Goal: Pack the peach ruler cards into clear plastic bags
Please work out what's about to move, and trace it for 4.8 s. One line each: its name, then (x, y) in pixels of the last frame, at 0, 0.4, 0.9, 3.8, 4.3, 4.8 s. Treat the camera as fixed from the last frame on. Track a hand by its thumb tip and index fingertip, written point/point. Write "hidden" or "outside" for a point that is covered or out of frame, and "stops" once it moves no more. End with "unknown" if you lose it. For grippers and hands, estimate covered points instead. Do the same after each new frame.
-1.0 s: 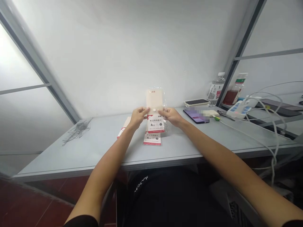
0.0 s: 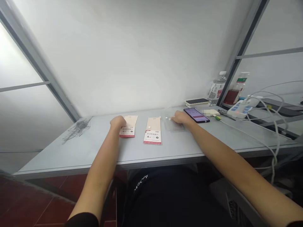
peach ruler card with red label: (153, 131) (152, 130) (150, 121) (157, 118) stops
clear plastic bag: (153, 131) (152, 130) (150, 121) (158, 118) stops
left hand: (125, 127)/(124, 124) (152, 125)/(145, 126) (147, 116)/(146, 119) (152, 122)/(152, 123) (151, 124)/(152, 123) (152, 125)/(152, 124)
right hand: (171, 119)/(175, 121) (172, 118)/(175, 117) (154, 116)/(157, 116) (156, 119)/(157, 116) stops

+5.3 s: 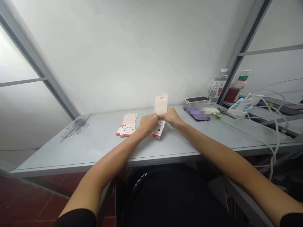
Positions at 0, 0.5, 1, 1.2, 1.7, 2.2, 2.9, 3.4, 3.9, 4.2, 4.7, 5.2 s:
peach ruler card with red label: (160, 117) (159, 117) (159, 114) (159, 113) (150, 110) (131, 125) (130, 123) (133, 125) (132, 124) (135, 115) (161, 112) (154, 107)
clear plastic bag: (160, 116) (159, 116) (159, 113) (160, 112) (165, 109) (173, 120) (173, 121) (173, 119) (169, 115) (169, 120) (168, 123) (166, 119)
left hand: (152, 121)/(153, 121) (153, 119)/(153, 120) (147, 112)/(148, 105) (152, 109)/(152, 110) (144, 104)/(143, 109) (126, 125)/(126, 123) (161, 120)/(155, 125) (139, 127)/(131, 123) (137, 126)/(130, 122) (137, 116)/(133, 115) (163, 112)/(160, 114) (155, 108)/(152, 109)
right hand: (157, 118)/(157, 116) (156, 118)/(157, 115) (156, 112)/(155, 110) (158, 109)/(156, 108) (160, 107)/(163, 109) (167, 118)/(174, 119) (158, 116)/(160, 122) (167, 118)/(176, 119) (167, 114)/(169, 113) (167, 113)/(169, 108) (159, 114)/(162, 116) (160, 109)/(161, 109)

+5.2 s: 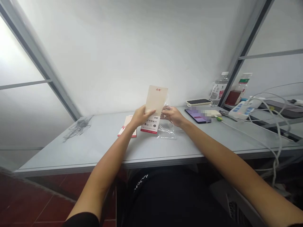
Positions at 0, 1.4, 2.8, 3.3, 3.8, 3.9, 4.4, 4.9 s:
peach ruler card with red label: (154, 110) (149, 105) (149, 99) (146, 101) (143, 99) (144, 102) (156, 109) (155, 111)
clear plastic bag: (166, 121) (162, 118) (162, 117) (164, 116) (161, 117) (161, 116) (169, 111) (169, 113)
left hand: (155, 110)/(152, 111) (152, 107)/(145, 105) (154, 109)/(149, 106) (151, 108)/(146, 105) (148, 107)/(143, 105) (150, 108)/(145, 106) (157, 114)/(157, 114) (156, 115)/(155, 113)
right hand: (160, 111)/(161, 111) (158, 113)/(156, 109) (162, 106)/(164, 107) (159, 113)/(162, 105) (158, 112)/(158, 108) (158, 111)/(159, 107) (162, 107)/(165, 102) (162, 107)/(166, 99)

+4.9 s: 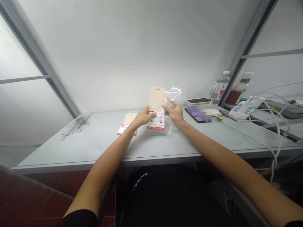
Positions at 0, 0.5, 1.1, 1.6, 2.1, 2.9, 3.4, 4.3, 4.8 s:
peach ruler card with red label: (157, 108) (155, 111) (153, 117) (151, 120) (148, 122) (149, 121) (152, 123) (153, 123) (156, 125)
clear plastic bag: (170, 111) (168, 112) (165, 113) (163, 120) (164, 120) (164, 120) (165, 122) (165, 121) (167, 123)
left hand: (157, 113)/(156, 111) (153, 107)/(154, 110) (152, 108)/(152, 107) (147, 104)/(148, 106) (148, 105)/(148, 104) (151, 107)/(149, 104) (155, 109)/(154, 109) (153, 109)/(151, 108) (155, 111)/(155, 110)
right hand: (163, 105)/(167, 98) (160, 110)/(161, 102) (158, 112)/(160, 101) (158, 110)/(156, 109) (159, 110)/(157, 105) (164, 104)/(159, 104) (158, 112)/(157, 109) (159, 113)/(163, 106) (161, 113)/(162, 115)

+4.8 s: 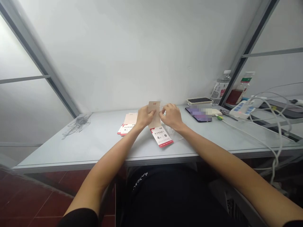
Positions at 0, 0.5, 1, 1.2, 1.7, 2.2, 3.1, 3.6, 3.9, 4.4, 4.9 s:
peach ruler card with red label: (157, 125) (156, 125) (154, 126) (157, 128) (158, 128) (158, 128) (155, 128) (150, 128) (150, 129) (151, 126) (152, 120)
clear plastic bag: (168, 123) (164, 123) (163, 122) (166, 123) (167, 123) (166, 123) (168, 122) (165, 121) (164, 122) (163, 120) (166, 116)
left hand: (156, 110)/(156, 110) (156, 110)/(153, 107) (151, 109)/(150, 105) (153, 109)/(151, 105) (154, 111)/(156, 106) (153, 109)/(150, 104) (153, 107)/(150, 100) (152, 109)/(145, 101) (152, 108)/(146, 102) (151, 105)/(142, 102) (155, 107)/(153, 108)
right hand: (162, 112)/(163, 115) (160, 111)/(160, 114) (159, 113)/(159, 115) (160, 113)/(159, 114) (161, 113)/(161, 117) (160, 112)/(160, 113) (159, 107)/(162, 104) (158, 113)/(163, 106) (157, 114)/(157, 109) (155, 117)/(155, 113) (159, 110)/(161, 109)

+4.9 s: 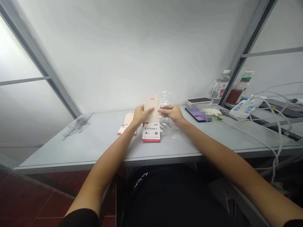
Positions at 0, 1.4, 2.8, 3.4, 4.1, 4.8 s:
peach ruler card with red label: (151, 120) (145, 113) (150, 114) (160, 110) (164, 109) (161, 111)
clear plastic bag: (165, 116) (162, 113) (159, 112) (165, 109) (165, 109) (162, 110)
left hand: (154, 107)/(152, 108) (147, 101)/(142, 104) (143, 98)/(145, 105) (154, 109)/(149, 115) (156, 105)/(155, 113) (158, 109)/(156, 116)
right hand: (158, 110)/(161, 109) (156, 116)/(155, 116) (153, 118)/(153, 120) (159, 112)/(158, 113) stops

